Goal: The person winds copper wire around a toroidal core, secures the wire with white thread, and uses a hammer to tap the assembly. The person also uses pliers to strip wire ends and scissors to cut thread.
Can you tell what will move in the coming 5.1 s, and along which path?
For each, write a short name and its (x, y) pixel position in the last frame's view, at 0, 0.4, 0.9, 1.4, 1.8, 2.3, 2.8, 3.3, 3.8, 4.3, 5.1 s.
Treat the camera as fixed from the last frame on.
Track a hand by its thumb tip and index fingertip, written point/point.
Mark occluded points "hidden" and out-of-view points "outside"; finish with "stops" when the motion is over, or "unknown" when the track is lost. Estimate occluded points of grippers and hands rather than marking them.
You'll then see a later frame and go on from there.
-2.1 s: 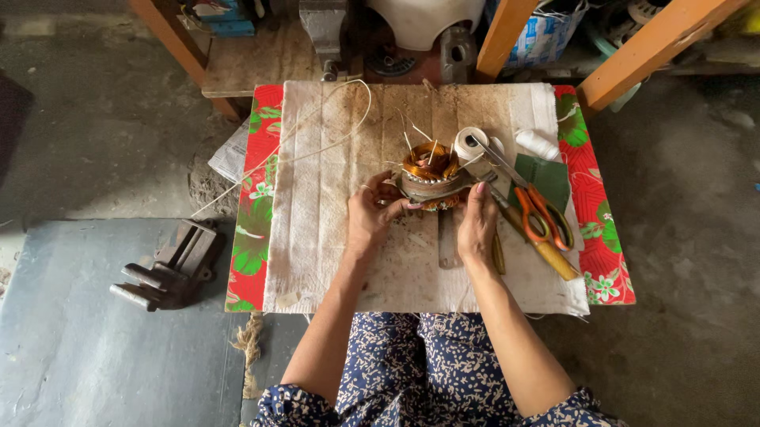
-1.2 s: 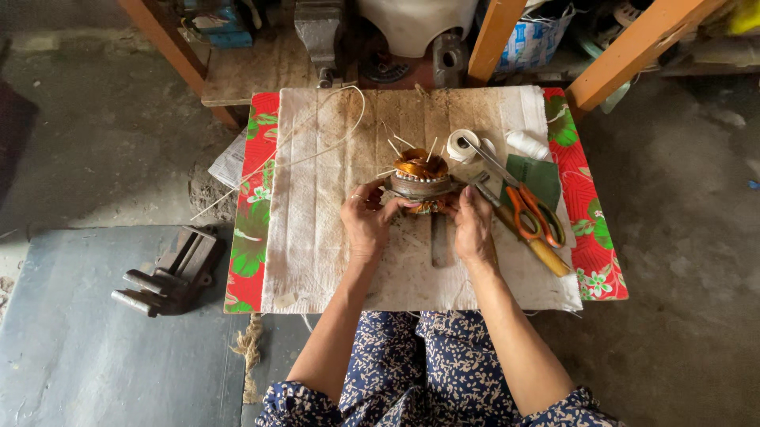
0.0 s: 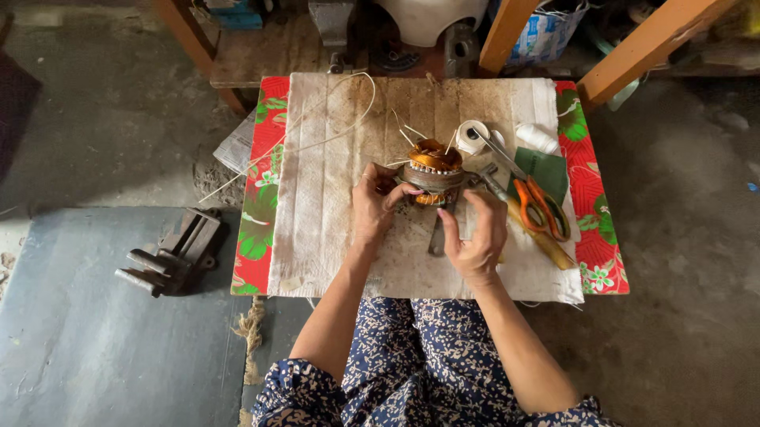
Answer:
copper-wound motor stator: (433, 173) (430, 172) (430, 173) (431, 172) (430, 174) (431, 175) (438, 181) (444, 183) (435, 165) (427, 163) (424, 161)
left hand: (415, 186)/(393, 178) (416, 186)/(393, 180) (415, 185)/(393, 178) (417, 187)/(393, 180) (415, 186)/(395, 179) (418, 189)/(395, 179) (417, 193)/(395, 180) (404, 187)/(410, 186) (396, 184)/(393, 180) (399, 186)/(397, 184) (348, 180)/(369, 171)
right hand: (444, 210)/(469, 194) (438, 197)/(451, 177) (432, 196)/(449, 177) (434, 196)/(446, 184) (434, 197)/(447, 187) (439, 196)/(451, 189) (453, 209)/(461, 201) (459, 210)/(479, 183) (471, 203)/(484, 157) (460, 187)/(471, 152) (459, 186)/(466, 163)

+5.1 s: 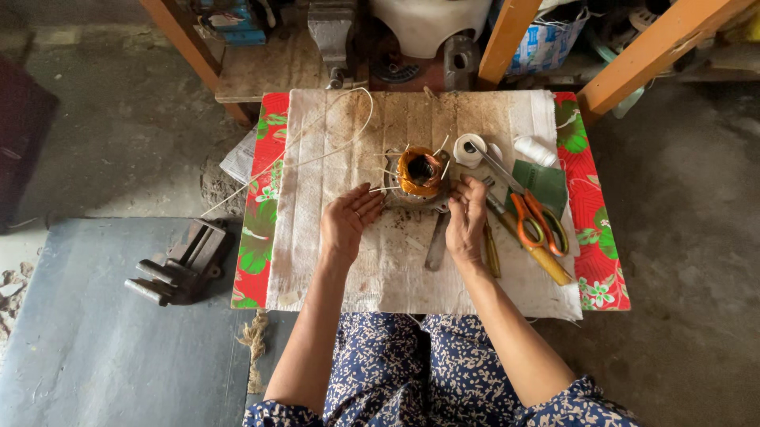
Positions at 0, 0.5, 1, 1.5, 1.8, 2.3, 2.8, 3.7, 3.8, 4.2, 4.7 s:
left hand: (346, 195)/(367, 185) (345, 193)/(366, 180) (343, 194)/(365, 177) (345, 187)/(350, 175) (356, 184)/(351, 170) (360, 185)/(357, 177) (360, 185)/(357, 180) (363, 183)/(359, 179) (359, 184)/(358, 184) (363, 181)/(360, 178) (364, 182)/(361, 178)
right hand: (455, 199)/(462, 177) (455, 198)/(460, 177) (457, 196)/(462, 176) (438, 198)/(459, 178) (436, 198)/(455, 180) (437, 197)/(455, 177) (432, 200)/(453, 179) (432, 196)/(454, 175) (437, 196)/(455, 175) (443, 185)/(455, 171) (420, 177)/(452, 170)

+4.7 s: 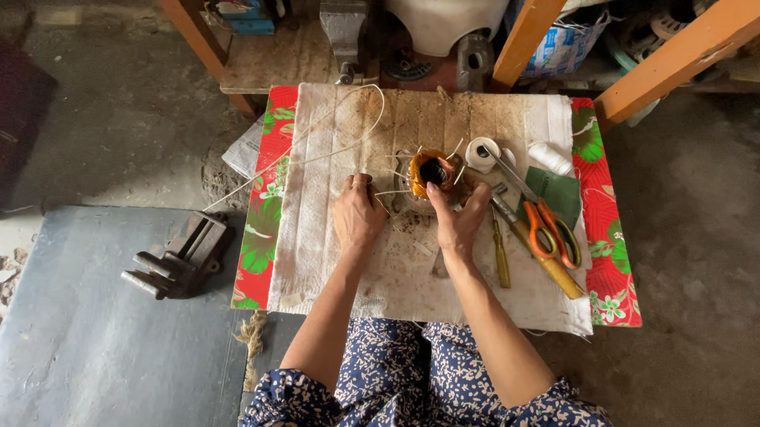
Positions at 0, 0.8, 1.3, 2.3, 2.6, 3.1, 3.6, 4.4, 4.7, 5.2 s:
right hand: (430, 185)/(463, 178) (457, 189)/(492, 181) (432, 204)/(444, 174) (419, 176)/(433, 146) (410, 170)/(424, 145) (473, 214)/(475, 202) (465, 218)/(474, 199) (489, 134)/(476, 145) (459, 126)/(465, 143) (467, 137)/(465, 141)

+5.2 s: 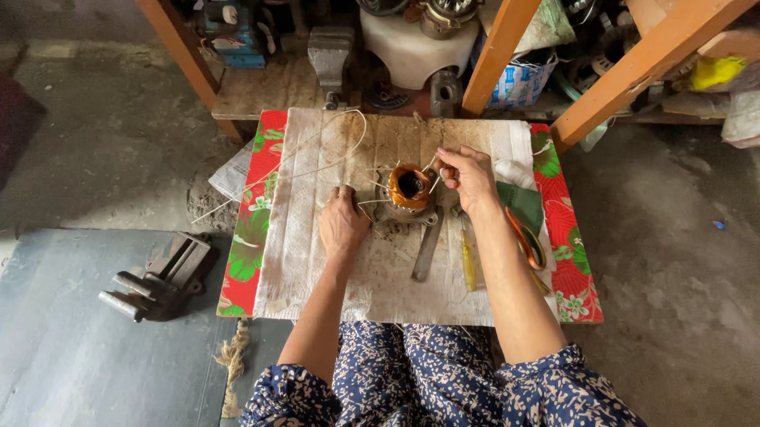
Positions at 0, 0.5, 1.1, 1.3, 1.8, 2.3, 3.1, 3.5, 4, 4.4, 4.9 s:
left hand: (356, 201)/(350, 197) (357, 206)/(352, 196) (356, 211)/(350, 197) (359, 211)/(350, 199) (356, 204)/(351, 195) (356, 209)/(351, 198) (348, 201)/(346, 192) (383, 221)/(390, 220) (365, 185)/(372, 191) (382, 156)/(387, 164) (348, 187)/(349, 185)
right hand: (441, 153)/(440, 157) (455, 155)/(452, 160) (430, 157)/(434, 160) (435, 158)/(437, 159) (444, 165)/(446, 163) (453, 162)/(455, 160) (461, 176)/(455, 177) (443, 166)/(437, 167) (449, 197)/(446, 198) (419, 226)/(416, 227) (459, 224)/(461, 219)

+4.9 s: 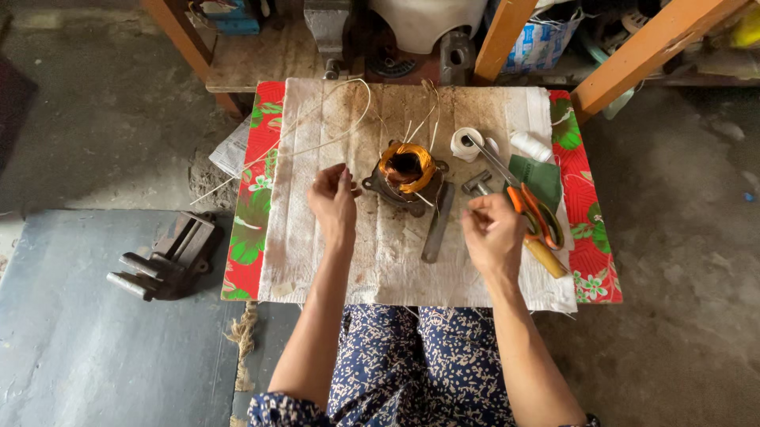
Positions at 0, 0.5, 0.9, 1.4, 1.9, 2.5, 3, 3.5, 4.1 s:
left hand: (344, 170)/(346, 166) (385, 190)/(391, 195) (393, 205)/(402, 205) (375, 207)/(412, 204) (386, 216)/(411, 204) (407, 203)/(419, 199) (408, 208)/(411, 201) (406, 217)/(406, 199) (386, 223)/(407, 198)
right hand: (465, 209)/(467, 203) (413, 194)/(415, 181) (417, 206)/(422, 207) (415, 214)/(418, 210) (445, 212)/(448, 209) (432, 224)/(449, 200) (433, 223)/(448, 209) (449, 222)/(459, 190) (448, 199)/(432, 190)

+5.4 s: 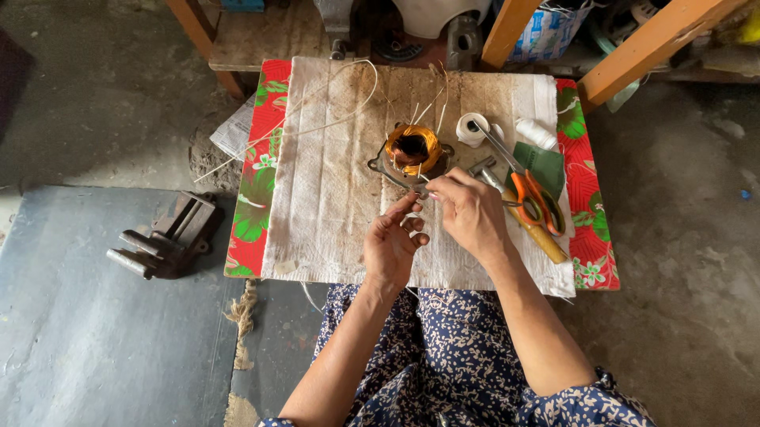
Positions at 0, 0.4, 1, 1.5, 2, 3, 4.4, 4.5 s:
right hand: (442, 193)/(431, 185) (453, 194)/(445, 186) (446, 183)/(435, 173) (445, 186)/(433, 176) (442, 193)/(431, 185) (453, 181)/(444, 171) (440, 197)/(431, 186) (440, 200)/(431, 190)

